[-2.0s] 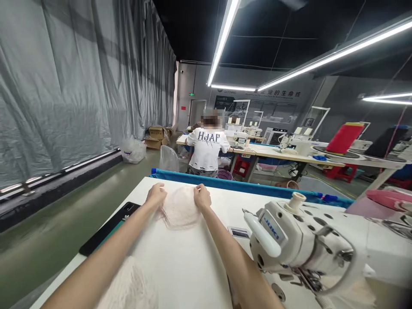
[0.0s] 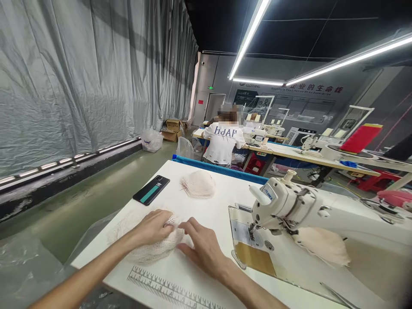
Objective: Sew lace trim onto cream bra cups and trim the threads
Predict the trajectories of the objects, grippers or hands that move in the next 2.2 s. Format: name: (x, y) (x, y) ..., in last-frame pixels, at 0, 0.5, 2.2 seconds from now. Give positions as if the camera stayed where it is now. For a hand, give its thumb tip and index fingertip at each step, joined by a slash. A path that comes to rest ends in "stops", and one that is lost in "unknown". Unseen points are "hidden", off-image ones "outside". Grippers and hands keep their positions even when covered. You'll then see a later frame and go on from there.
cream lace piece: (158, 241) (161, 241) (187, 253)
plain cream bra cup: (323, 245) (323, 245) (320, 262)
left hand: (170, 223)/(167, 229) (170, 227)/(161, 225) (238, 297)/(239, 288)
right hand: (183, 239)/(180, 232) (186, 227)/(182, 230) outside

